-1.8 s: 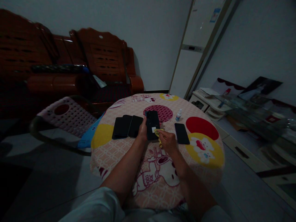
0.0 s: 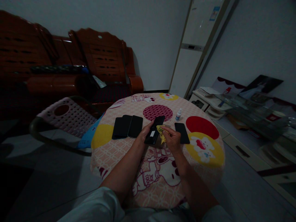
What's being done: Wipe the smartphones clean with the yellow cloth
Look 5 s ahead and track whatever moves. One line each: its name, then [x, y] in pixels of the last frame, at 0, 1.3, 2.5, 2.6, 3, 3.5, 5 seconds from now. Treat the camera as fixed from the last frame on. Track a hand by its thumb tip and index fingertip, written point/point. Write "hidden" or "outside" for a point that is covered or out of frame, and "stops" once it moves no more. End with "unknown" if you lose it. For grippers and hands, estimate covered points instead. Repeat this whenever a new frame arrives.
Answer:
yellow cloth: [161, 133] [160, 134] [164, 133] [163, 134] [169, 131] [172, 129] [164, 130]
right hand: [164, 132]/[161, 127] [164, 134]/[159, 129] [165, 130]/[163, 127] [165, 130]/[163, 127] [171, 128]/[169, 124] [175, 127]/[174, 123] [168, 131]/[163, 125]

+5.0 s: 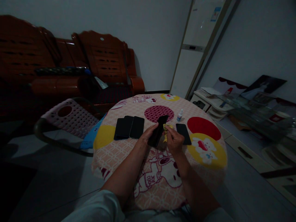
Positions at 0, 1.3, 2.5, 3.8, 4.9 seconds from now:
left hand: [159, 124]/[162, 127] [156, 121]/[166, 125] [164, 124]/[164, 120] [162, 123]/[160, 118] [161, 123]/[160, 119]

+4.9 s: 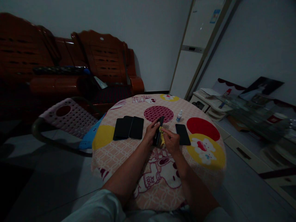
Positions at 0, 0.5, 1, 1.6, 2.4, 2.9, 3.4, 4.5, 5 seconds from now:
yellow cloth: [162, 135] [156, 139] [156, 135] [153, 137] [152, 136] [152, 136] [155, 133] stops
dark smartphone with white sticker: [158, 131] [154, 128] [147, 125] [150, 127] stops
left hand: [161, 123]/[159, 119] [153, 119]/[154, 123] [140, 119]/[149, 121] [141, 122]/[150, 122] stops
right hand: [165, 134]/[160, 130] [159, 138]/[153, 135] [158, 138]/[152, 133] [155, 140]/[150, 133] [153, 140]/[148, 134] [153, 139]/[149, 133] [156, 138]/[152, 131] stops

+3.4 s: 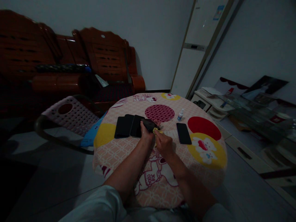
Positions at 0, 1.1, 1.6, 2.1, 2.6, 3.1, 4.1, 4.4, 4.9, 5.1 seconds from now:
yellow cloth: [156, 132] [157, 132] [156, 132] [156, 132] [156, 132] [156, 132] [164, 141] [163, 142] [166, 143] [166, 143]
dark smartphone with white sticker: [151, 126] [150, 126] [150, 126] [150, 126] [150, 126] [150, 126] [148, 123] [149, 122] [160, 123] [161, 121]
right hand: [157, 136]/[153, 130] [159, 136]/[155, 130] [158, 136]/[154, 130] [157, 137]/[152, 131] [158, 137]/[154, 131] [157, 137]/[153, 131] [164, 135]/[160, 134] [163, 133]/[163, 132] [159, 132]/[163, 122] [160, 132]/[164, 121]

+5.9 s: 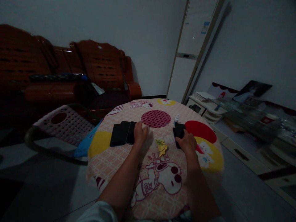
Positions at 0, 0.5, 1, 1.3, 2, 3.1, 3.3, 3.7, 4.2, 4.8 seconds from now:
yellow cloth: [161, 148] [161, 148] [161, 148] [161, 148] [164, 143] [165, 141] [166, 140] [164, 137] [158, 138] [161, 137]
black smartphone: [132, 133] [135, 130] [137, 131] [138, 131] [146, 140] [153, 129] [156, 131] [160, 137] [159, 136] [161, 139]
left hand: [147, 127]/[146, 120] [140, 131]/[134, 122] [144, 133]/[138, 124] [142, 131]/[139, 125] [146, 134]/[142, 130] [149, 125]/[155, 126] [149, 125]/[160, 127] [157, 129]/[165, 133] [157, 129]/[163, 134] [157, 129]/[166, 137]
right hand: [177, 137]/[184, 130] [177, 139]/[182, 134] [175, 136]/[178, 132] [160, 141]/[161, 141] [164, 138]/[163, 141] [165, 135]/[164, 135] [166, 135]/[164, 134] [164, 134]/[163, 132] [158, 139]/[155, 136] [161, 137]/[159, 133]

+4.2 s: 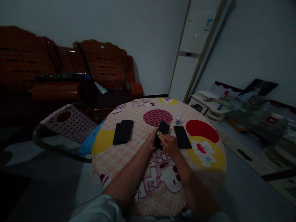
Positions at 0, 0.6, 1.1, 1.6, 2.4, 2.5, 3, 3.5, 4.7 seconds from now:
yellow cloth: [160, 137] [163, 136] [170, 135] [171, 136] [170, 136] [170, 136] [158, 143] [169, 136] [171, 137]
black smartphone: [161, 135] [163, 137] [163, 143] [162, 138] [162, 141] [162, 141] [156, 133] [159, 138] [158, 138]
left hand: [159, 128]/[165, 133] [159, 128]/[168, 136] [165, 130]/[171, 140] [160, 127]/[169, 135] [161, 129]/[169, 138] [162, 129]/[170, 139] [152, 124]/[163, 132] [157, 127]/[168, 137] [157, 127]/[167, 135]
right hand: [160, 137]/[157, 134] [163, 135]/[161, 132] [172, 131]/[169, 128] [172, 131]/[170, 129] [170, 132]/[167, 129] [170, 132]/[168, 129] [156, 142]/[153, 140] [170, 132]/[167, 130] [172, 132]/[169, 131]

